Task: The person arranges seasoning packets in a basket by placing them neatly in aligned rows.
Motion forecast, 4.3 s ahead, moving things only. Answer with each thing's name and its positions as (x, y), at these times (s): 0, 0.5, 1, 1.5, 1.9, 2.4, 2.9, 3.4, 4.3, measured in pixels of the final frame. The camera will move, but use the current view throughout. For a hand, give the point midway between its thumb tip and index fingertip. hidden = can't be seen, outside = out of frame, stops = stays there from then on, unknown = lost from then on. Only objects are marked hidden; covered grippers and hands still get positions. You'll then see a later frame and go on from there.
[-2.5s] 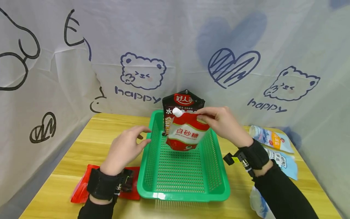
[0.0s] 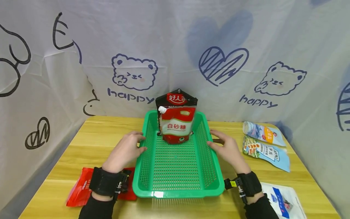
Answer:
red dried chili pouch with clear window: (84, 186) (84, 186) (84, 186) (84, 186) (106, 190) (105, 194) (104, 189) (96, 164) (129, 135)
left hand: (146, 142) (146, 141) (133, 138) (122, 160) (120, 171) (122, 176) (120, 170) (106, 147) (131, 123)

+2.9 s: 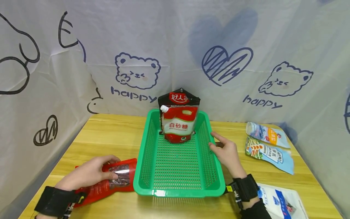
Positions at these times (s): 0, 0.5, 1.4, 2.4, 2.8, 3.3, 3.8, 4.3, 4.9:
red dried chili pouch with clear window: (104, 186) (97, 160) (129, 133) (163, 140) (167, 143) (171, 148) stops
left hand: (122, 167) (108, 145) (133, 122) (168, 134) (173, 137) (178, 142) (179, 144) (163, 129) (156, 126)

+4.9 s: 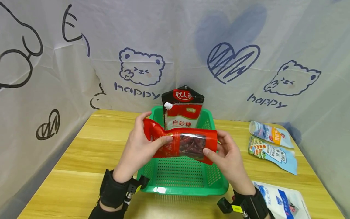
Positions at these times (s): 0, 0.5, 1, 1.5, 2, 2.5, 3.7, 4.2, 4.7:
red dried chili pouch with clear window: (178, 144) (178, 143) (179, 150) (179, 150) (178, 140) (177, 140) (185, 163) (189, 149) (183, 134)
left hand: (161, 123) (161, 124) (167, 129) (168, 128) (163, 127) (165, 131) (184, 154) (168, 138) (150, 134)
right hand: (204, 139) (203, 138) (193, 146) (191, 149) (195, 145) (194, 145) (191, 154) (198, 137) (189, 123)

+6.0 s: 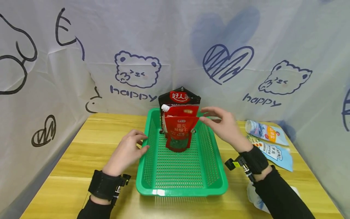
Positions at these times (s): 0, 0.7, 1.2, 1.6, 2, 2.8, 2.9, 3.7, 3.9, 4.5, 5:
white and blue sea salt pouch: (257, 198) (257, 198) (257, 198) (274, 199) (274, 199) (261, 165) (260, 161) (236, 133) (229, 132) (216, 132) (207, 138)
left hand: (148, 141) (148, 141) (148, 141) (148, 141) (148, 141) (148, 141) (148, 141) (148, 143) (148, 143) (153, 135) (173, 129)
right hand: (199, 114) (249, 137) (258, 176) (256, 189) (254, 189) (244, 158) (242, 153) (220, 132) (214, 130) (204, 132) (194, 138)

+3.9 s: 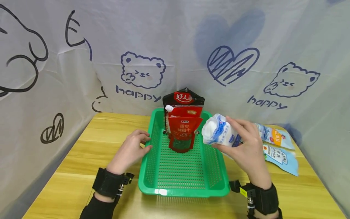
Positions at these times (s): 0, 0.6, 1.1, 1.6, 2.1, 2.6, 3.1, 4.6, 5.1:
white and blue sea salt pouch: (228, 134) (216, 134) (208, 139) (198, 144) (195, 144) (190, 137) (190, 131) (194, 135) (192, 142)
left hand: (151, 142) (156, 135) (176, 130) (186, 138) (183, 139) (171, 131) (167, 127) (177, 133) (180, 140)
right hand: (217, 132) (207, 133) (197, 139) (186, 144) (185, 143) (204, 128) (210, 123) (201, 135) (195, 141)

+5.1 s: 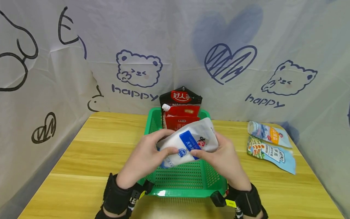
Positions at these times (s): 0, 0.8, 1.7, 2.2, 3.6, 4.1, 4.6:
white and blue sea salt pouch: (187, 143) (186, 133) (188, 142) (183, 149) (186, 151) (179, 145) (177, 146)
left hand: (177, 140) (173, 135) (174, 134) (173, 135) (157, 137) (148, 139) (147, 140)
right hand: (192, 141) (194, 134) (192, 141) (188, 146) (191, 139) (183, 132) (183, 135)

